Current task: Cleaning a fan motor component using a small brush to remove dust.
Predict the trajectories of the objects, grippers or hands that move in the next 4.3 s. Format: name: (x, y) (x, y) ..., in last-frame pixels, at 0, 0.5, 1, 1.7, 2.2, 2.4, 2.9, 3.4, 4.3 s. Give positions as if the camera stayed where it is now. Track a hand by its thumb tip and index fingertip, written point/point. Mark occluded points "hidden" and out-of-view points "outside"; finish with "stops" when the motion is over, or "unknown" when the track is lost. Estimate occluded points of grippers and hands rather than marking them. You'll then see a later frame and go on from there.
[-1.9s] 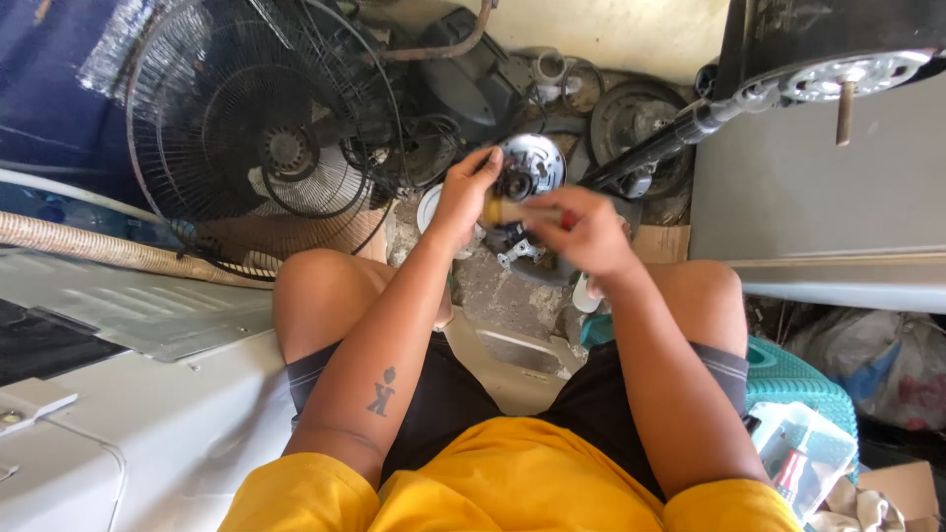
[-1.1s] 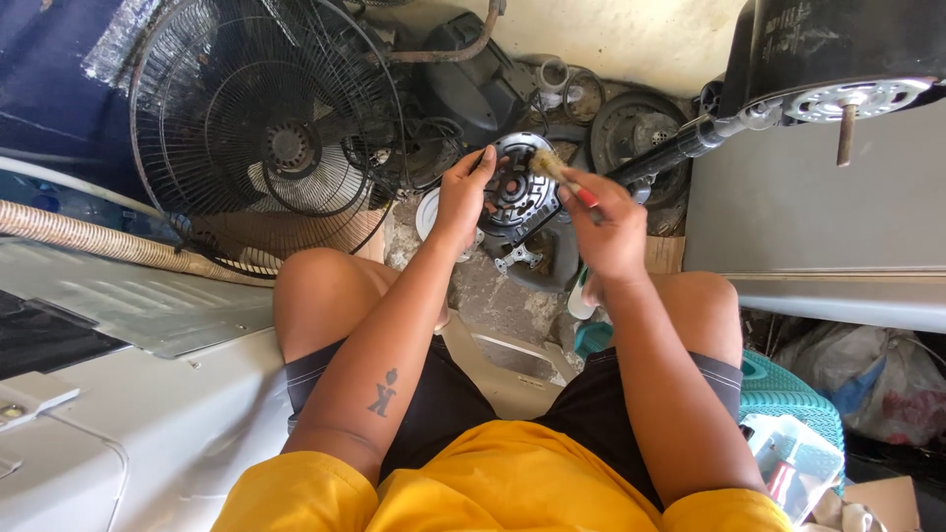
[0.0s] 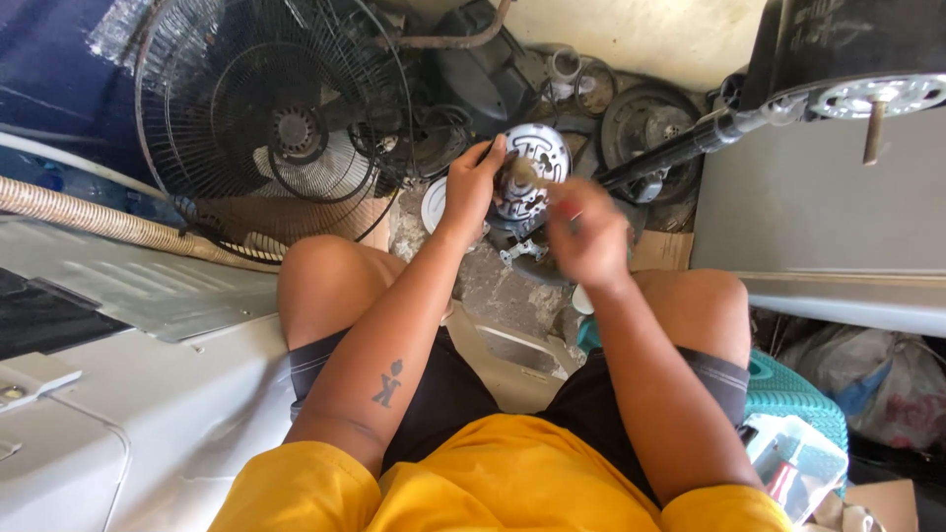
small red-tipped wooden brush: (544, 191) (522, 208) (535, 198) (552, 188) (547, 188) (528, 208) (602, 164) (528, 198) (629, 182)
left hand: (504, 138)/(507, 145) (494, 137)/(497, 143) (496, 137)/(498, 144) (499, 137)/(505, 146) (502, 140)/(507, 147) (504, 140)/(508, 143) (499, 137)/(505, 146) (504, 146)/(509, 146) (479, 131)/(494, 152)
right hand: (553, 209)/(555, 207) (524, 221)/(518, 208) (540, 206)/(535, 198) (556, 196)/(556, 185) (553, 196)/(553, 186) (528, 215)/(529, 204) (607, 177)/(602, 175) (544, 228)/(525, 222) (605, 176)/(614, 181)

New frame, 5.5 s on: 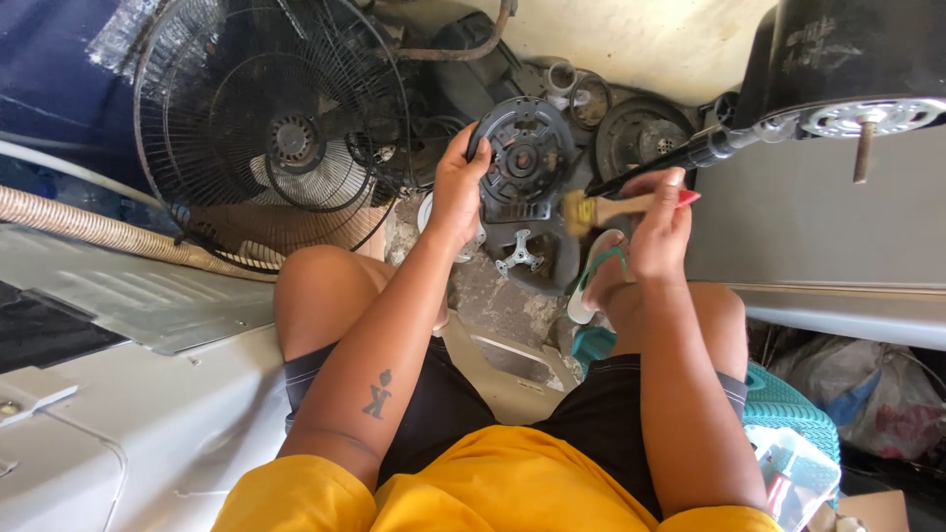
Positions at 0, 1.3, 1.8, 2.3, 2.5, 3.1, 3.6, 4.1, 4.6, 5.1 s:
round black motor cover: (522, 158) (532, 187) (530, 175) (532, 178) (524, 172) (525, 188) (531, 198) (522, 197) (520, 209) (520, 185)
small red-tipped wooden brush: (624, 205) (582, 177) (547, 197) (554, 188) (524, 229) (518, 236) (545, 209) (524, 229) (579, 184) (602, 175)
left hand: (486, 137)/(483, 118) (526, 165)/(528, 143) (514, 156)/(517, 137) (506, 149)/(511, 138) (498, 149)/(500, 136) (486, 143)/(500, 156) (511, 154)/(522, 161) (491, 163)/(501, 172) (485, 163)/(497, 171) (475, 139)/(486, 148)
right hand: (676, 174)/(626, 188) (570, 192)/(579, 165) (540, 217)/(538, 198) (549, 213)/(547, 195) (515, 241)/(508, 222) (508, 247)/(501, 228) (541, 222)/(532, 215) (515, 236)/(508, 226) (582, 199)/(576, 200) (608, 178)/(604, 169)

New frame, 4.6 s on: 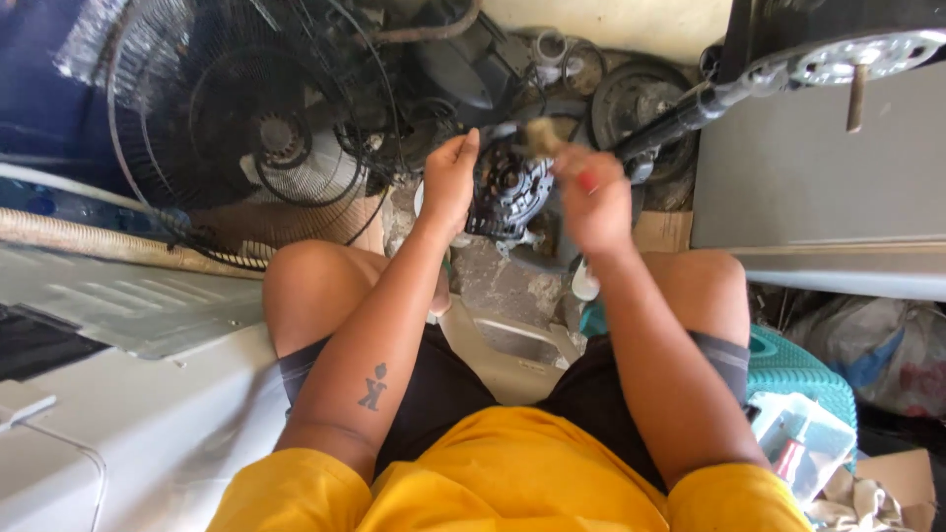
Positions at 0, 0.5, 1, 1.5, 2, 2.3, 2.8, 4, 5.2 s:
round black motor cover: (508, 186) (505, 161) (493, 139) (488, 136) (486, 136) (483, 136) (480, 134) (494, 143) (503, 157)
small red-tipped wooden brush: (562, 155) (585, 143) (556, 158) (547, 166) (488, 209) (528, 188) (484, 208) (496, 209) (536, 165)
left hand: (468, 141)/(481, 149) (453, 116)/(466, 125) (447, 110)/(452, 111) (434, 115)/(438, 108) (433, 115)/(434, 109) (422, 110)/(426, 103) (428, 111)/(431, 104) (452, 119)/(452, 109) (476, 129)/(476, 118)
right hand: (566, 170)/(560, 172) (591, 146)/(586, 136) (554, 165)/(555, 150) (538, 176)/(533, 172) (485, 220)/(485, 212) (519, 195)/(528, 216) (485, 231)/(478, 218) (495, 227)/(491, 219) (530, 182)/(524, 170)

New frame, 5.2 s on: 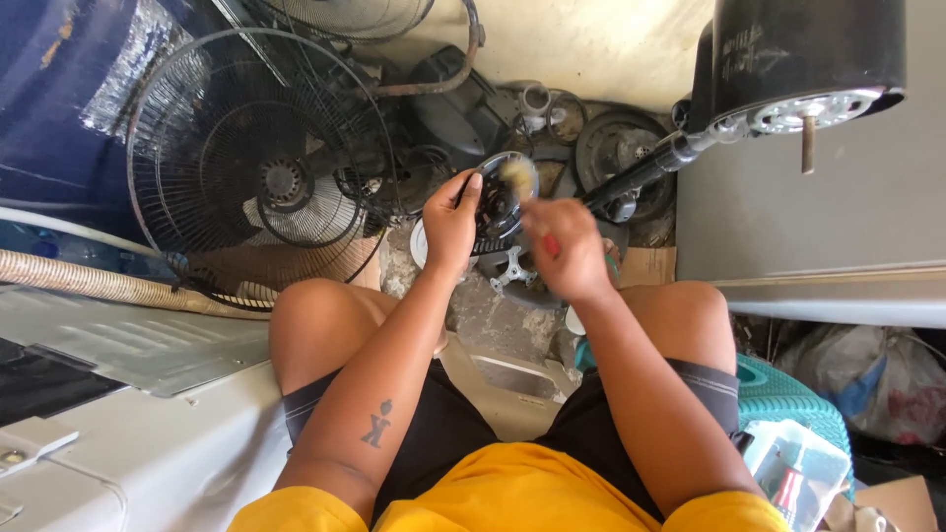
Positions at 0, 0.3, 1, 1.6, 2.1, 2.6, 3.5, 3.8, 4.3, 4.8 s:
small red-tipped wooden brush: (531, 208) (545, 198) (507, 244) (508, 226) (495, 245) (499, 235) (513, 222) (504, 230) (510, 220) (541, 198)
left hand: (475, 176)/(474, 167) (487, 176)/(487, 168) (476, 177)/(475, 169) (473, 175)/(472, 168) (471, 172)/(469, 167) (455, 167)/(454, 163) (470, 173)/(468, 168) (466, 172)/(465, 169) (475, 174)/(475, 168) (486, 173)/(485, 168)
right hand: (525, 224)/(520, 213) (539, 213)/(537, 194) (495, 253)/(486, 239) (496, 242)/(497, 231) (489, 258)/(489, 257) (495, 254)/(489, 239) (504, 233)/(503, 222) (498, 238)/(494, 245) (512, 223)/(515, 215) (542, 217)/(550, 205)

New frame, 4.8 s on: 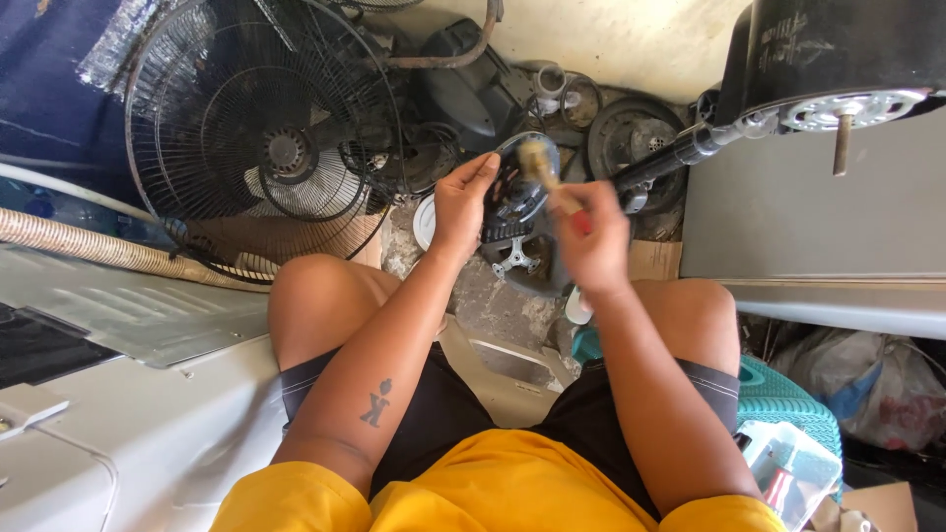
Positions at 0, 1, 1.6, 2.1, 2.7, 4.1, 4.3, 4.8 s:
small red-tipped wooden brush: (554, 185) (570, 178) (549, 191) (562, 184) (564, 180) (554, 183) (566, 180) (526, 205)
right hand: (554, 205)/(563, 192) (559, 195)/(575, 186) (540, 206)/(559, 192) (558, 201)/(572, 194) (557, 193)/(574, 184) (553, 200)/(562, 190) (561, 190)/(567, 187) (523, 218)/(533, 208)

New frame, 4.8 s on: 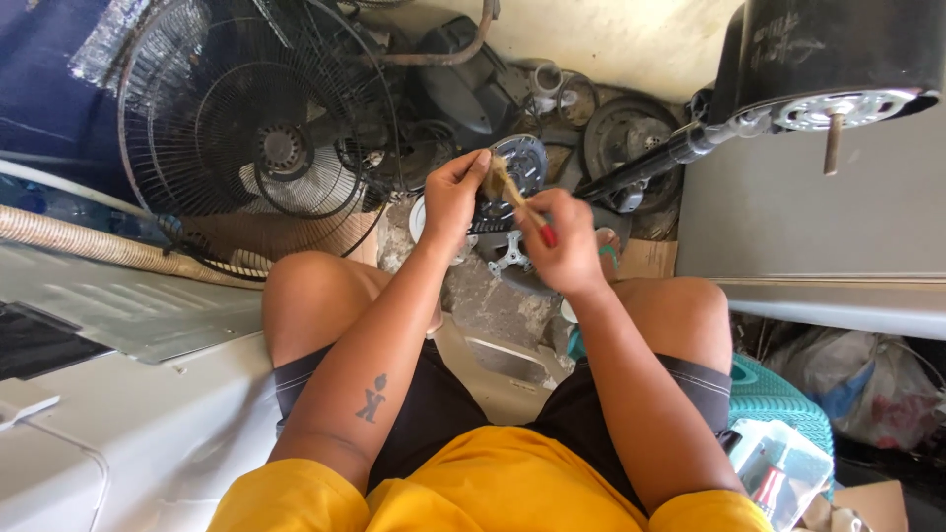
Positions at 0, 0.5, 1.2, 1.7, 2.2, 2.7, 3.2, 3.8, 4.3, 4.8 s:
small red-tipped wooden brush: (520, 202) (559, 179) (522, 201) (530, 196) (556, 180) (549, 182) (512, 210) (515, 203) (550, 182) (545, 184)
right hand: (518, 216)/(527, 206) (553, 195)/(562, 188) (516, 216)/(530, 207) (524, 213)/(538, 204) (552, 195)/(560, 190) (548, 204)/(560, 191) (509, 224)/(520, 215) (511, 221)/(525, 209) (545, 199)/(557, 190) (544, 199)/(554, 193)

